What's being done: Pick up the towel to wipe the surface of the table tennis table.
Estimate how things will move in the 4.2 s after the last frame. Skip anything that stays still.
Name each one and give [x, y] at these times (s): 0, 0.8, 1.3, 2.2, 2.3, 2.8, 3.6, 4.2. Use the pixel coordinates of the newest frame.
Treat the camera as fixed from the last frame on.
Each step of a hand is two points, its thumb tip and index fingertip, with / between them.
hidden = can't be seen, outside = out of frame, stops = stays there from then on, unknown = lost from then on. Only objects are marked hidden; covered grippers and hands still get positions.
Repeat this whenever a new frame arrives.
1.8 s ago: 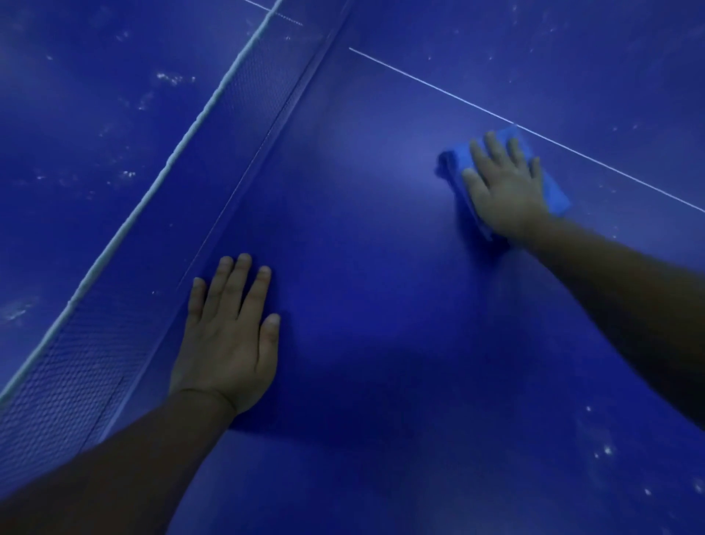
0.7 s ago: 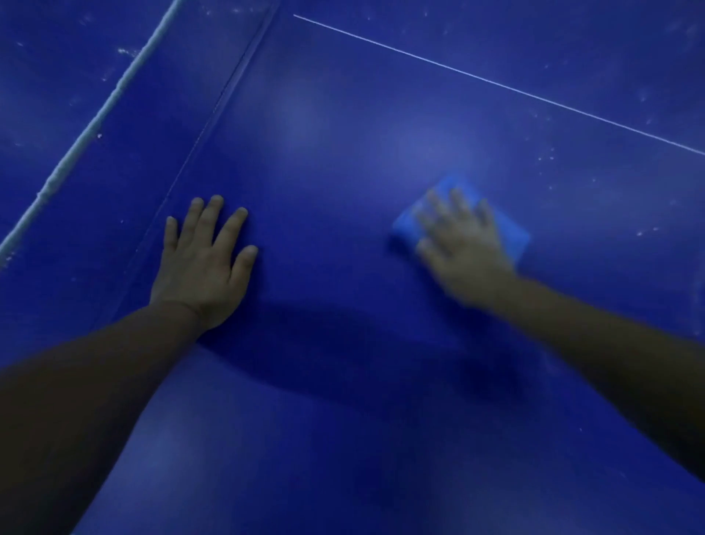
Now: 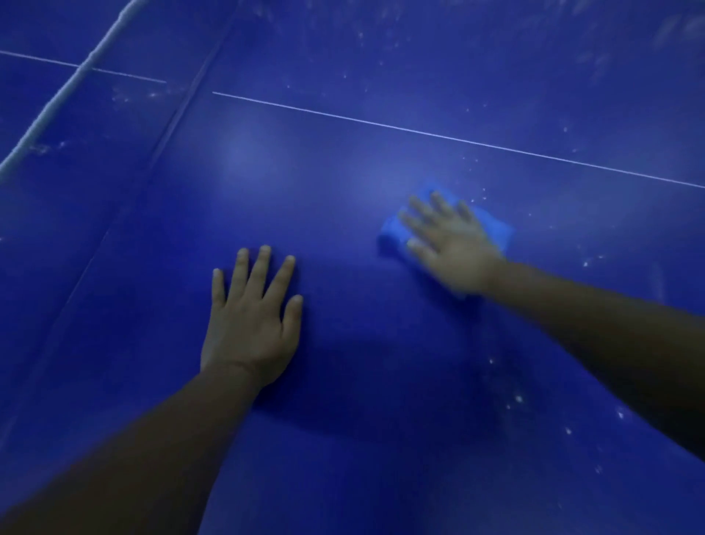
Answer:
folded blue towel: [446, 237] [405, 163] [443, 180] [450, 331] [484, 259] [501, 267] [525, 397] outside
left hand: [295, 296]/[284, 253] [292, 299]/[284, 265] [295, 297]/[284, 263] [295, 294]/[283, 258] [296, 294]/[284, 258] [293, 295]/[283, 258] [314, 389]/[309, 332] outside/[343, 457]
right hand: [413, 238]/[404, 208] [365, 150]/[369, 135] [407, 178]/[406, 157] [424, 357]/[400, 328] [453, 279]/[435, 251] [464, 282]/[451, 249] [476, 399]/[473, 353] outside/[450, 501]

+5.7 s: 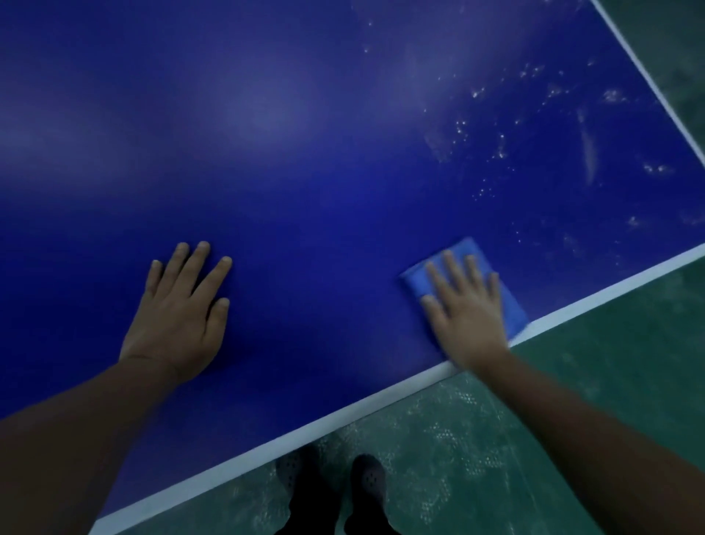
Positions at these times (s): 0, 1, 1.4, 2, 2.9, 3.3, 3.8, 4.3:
folded blue towel: [465, 298] [419, 203] [378, 302] [508, 292] [538, 259] [478, 280] [469, 247] [393, 200]
left hand: [223, 297]/[219, 255] [220, 333]/[205, 298] [221, 334]/[205, 298] [249, 343]/[217, 305] [407, 342]/[372, 309] [406, 343]/[372, 311] [406, 333]/[374, 312] [359, 263]/[326, 237]
right hand: [427, 297]/[429, 266] [385, 194]/[393, 167] [340, 318]/[336, 285] [473, 281]/[479, 251] [508, 270]/[493, 243] [456, 304]/[435, 276] [444, 270]/[423, 245] [369, 212]/[350, 186]

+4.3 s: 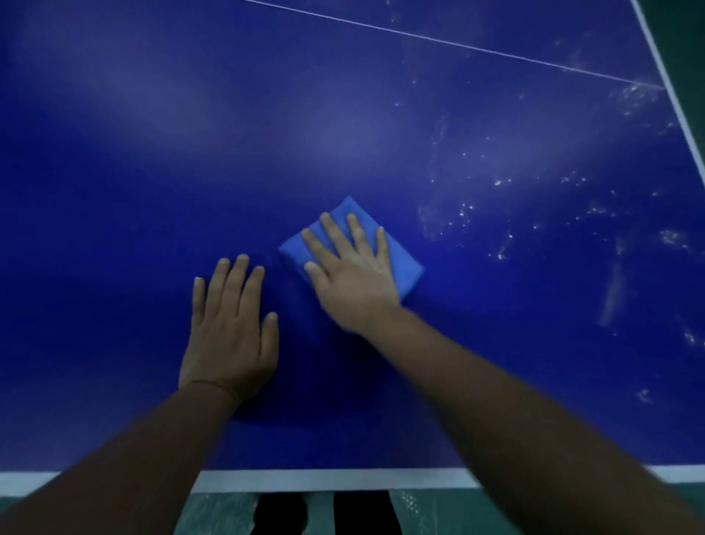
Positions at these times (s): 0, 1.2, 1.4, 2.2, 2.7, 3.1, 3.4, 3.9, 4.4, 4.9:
folded blue towel: [350, 259] [483, 243] [359, 217] [498, 166] [421, 199] [245, 196] [314, 175] [282, 270] [266, 229] [306, 307]
left hand: [269, 313]/[255, 271] [273, 313]/[260, 273] [272, 312]/[260, 275] [274, 313]/[262, 277] [205, 320]/[182, 299] [201, 321]/[183, 298] [200, 322]/[184, 299] [195, 320]/[171, 295] [197, 319]/[181, 300] [198, 343]/[183, 310]
right hand: [314, 262]/[312, 229] [446, 230]/[452, 205] [325, 229]/[314, 204] [470, 143]/[487, 130] [382, 193]/[388, 167] [206, 211]/[196, 183] [271, 177]/[274, 146] [271, 312]/[236, 305] [241, 260]/[214, 237] [266, 331]/[250, 294]

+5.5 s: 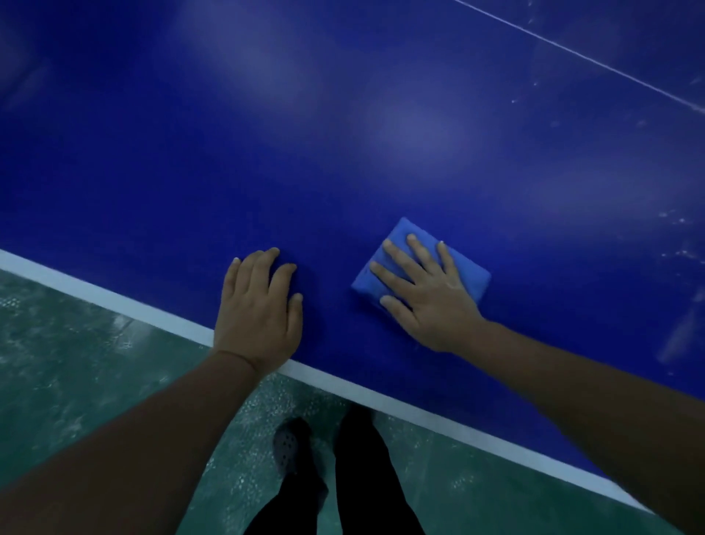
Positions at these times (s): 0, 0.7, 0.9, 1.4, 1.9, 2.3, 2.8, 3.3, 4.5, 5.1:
folded blue towel: [420, 279] [500, 177] [558, 170] [537, 108] [589, 124] [515, 70] [557, 71] [636, 105] [501, 254] [545, 243]
left hand: [295, 294]/[284, 274] [389, 143]/[383, 122] [414, 116]/[399, 91] [416, 111]/[394, 94] [416, 112]/[395, 98] [415, 115]/[395, 100] [416, 115]/[393, 101] [418, 117]/[392, 104] [419, 120]/[395, 96] [448, 267]/[433, 241]
right hand: [383, 296]/[373, 266] [465, 162]/[469, 140] [526, 155]/[535, 135] [509, 95]/[518, 76] [560, 103]/[576, 91] [489, 53]/[498, 37] [532, 51]/[545, 39] [619, 74]/[637, 67] [468, 270]/[455, 236] [511, 258]/[497, 229]

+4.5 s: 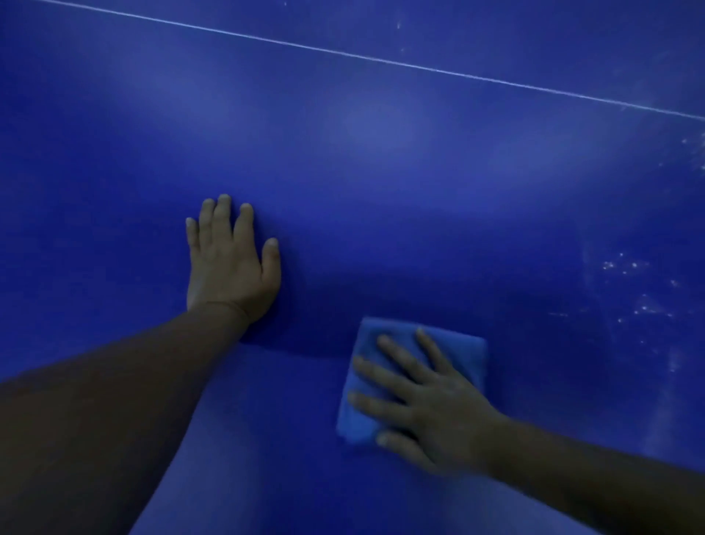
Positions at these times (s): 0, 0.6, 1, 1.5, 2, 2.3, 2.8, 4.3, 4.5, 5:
folded blue towel: [413, 388] [466, 360] [478, 434] [456, 400] [351, 295] [236, 384] [346, 467] [244, 347] [274, 323] [407, 339]
left hand: [270, 239]/[239, 206] [332, 459]/[320, 402] [333, 483]/[321, 421] [327, 487]/[324, 421] outside/[168, 508] outside/[170, 506] outside/[182, 509] outside/[228, 520] outside/[226, 521] outside/[221, 528]
right hand: [376, 419]/[351, 377] [427, 391]/[405, 349] [439, 472]/[414, 428] [414, 436]/[390, 391] [308, 322]/[292, 280] [209, 436]/[173, 405] [315, 521]/[279, 482] [205, 389]/[184, 346] [241, 357]/[216, 318] [367, 356]/[351, 309]

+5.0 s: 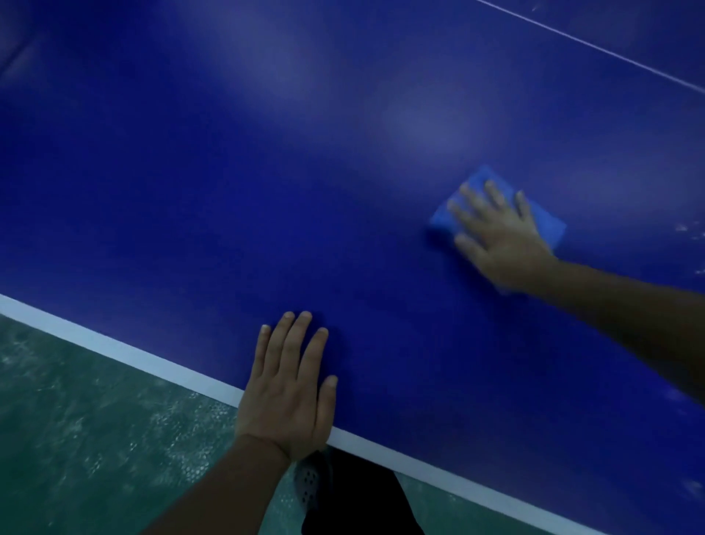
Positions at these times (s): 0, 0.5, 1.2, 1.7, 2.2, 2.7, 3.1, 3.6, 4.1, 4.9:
folded blue towel: [497, 227] [579, 329] [447, 416] [543, 448] [661, 494] outside outside outside outside outside
left hand: [330, 373]/[317, 328] [338, 383]/[338, 340] [340, 386]/[336, 340] [444, 435]/[426, 382] [557, 490]/[532, 428] [559, 495]/[537, 436] [615, 526]/[584, 471] [649, 532]/[619, 476] [666, 534]/[615, 475] outside/[616, 477]
right hand: [458, 235]/[450, 199] [534, 306]/[543, 272] [399, 419]/[404, 373] [498, 440]/[504, 393] [616, 477]/[616, 433] [668, 482]/[666, 438] outside outside outside outside

